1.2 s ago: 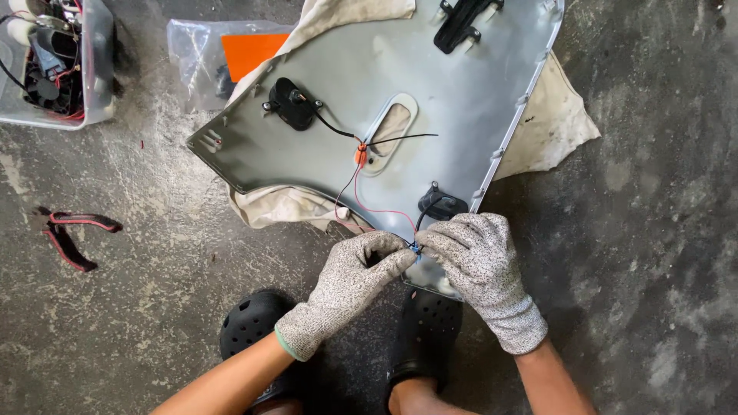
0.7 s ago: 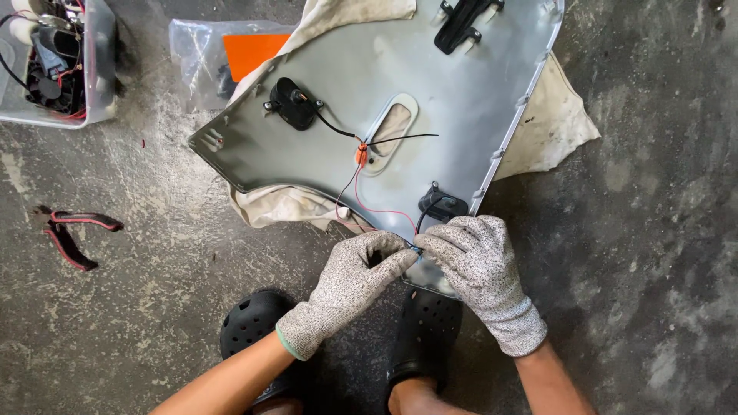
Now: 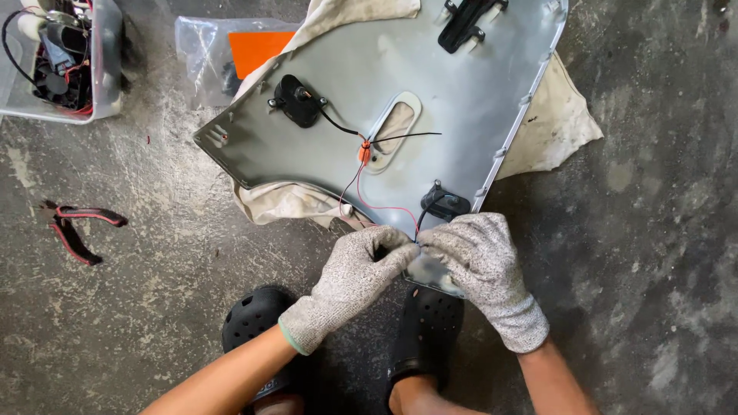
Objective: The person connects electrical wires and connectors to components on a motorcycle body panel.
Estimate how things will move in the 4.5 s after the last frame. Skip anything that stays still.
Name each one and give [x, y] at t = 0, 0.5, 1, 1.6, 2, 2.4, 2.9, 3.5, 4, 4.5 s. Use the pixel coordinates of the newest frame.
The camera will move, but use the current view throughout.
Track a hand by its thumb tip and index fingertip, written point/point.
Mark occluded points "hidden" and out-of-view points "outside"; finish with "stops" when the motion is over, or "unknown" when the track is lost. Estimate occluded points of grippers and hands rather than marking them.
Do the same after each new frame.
blue wire connector with red and black wires: [416, 246] [409, 248] [409, 248] [418, 256] [424, 264] [424, 264] [425, 262] hidden hidden [443, 269]
black zip tie: [414, 243] [412, 244] [413, 254] [413, 268] [410, 270] [416, 263] [422, 254] [421, 248] [422, 249] [446, 248]
left hand: [411, 252]/[404, 251] [416, 288]/[405, 295] [410, 286]/[408, 271] [396, 306]/[393, 297] [379, 306]/[378, 298] [421, 264]/[385, 269] [407, 269]/[400, 270] [421, 274]/[423, 266] [428, 268]/[421, 272] [429, 257]/[424, 274]
right hand: [436, 257]/[427, 233] [433, 274]/[423, 250] [436, 287]/[422, 261] [439, 269]/[430, 240] [438, 267]/[430, 243] [441, 265]/[432, 243] [440, 263]/[439, 241] [435, 266]/[435, 244] [438, 263]/[437, 241] [454, 264]/[459, 243]

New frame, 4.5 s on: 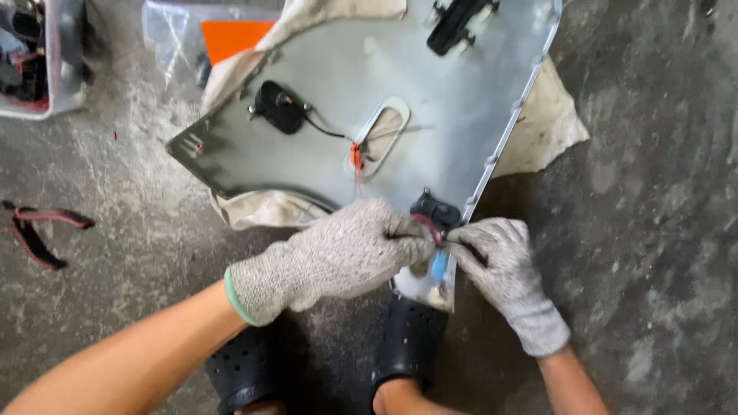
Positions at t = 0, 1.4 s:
left hand: [427, 252]/[421, 269] [404, 241]/[402, 257]
right hand: [449, 258]/[454, 236] [418, 265]/[438, 228]

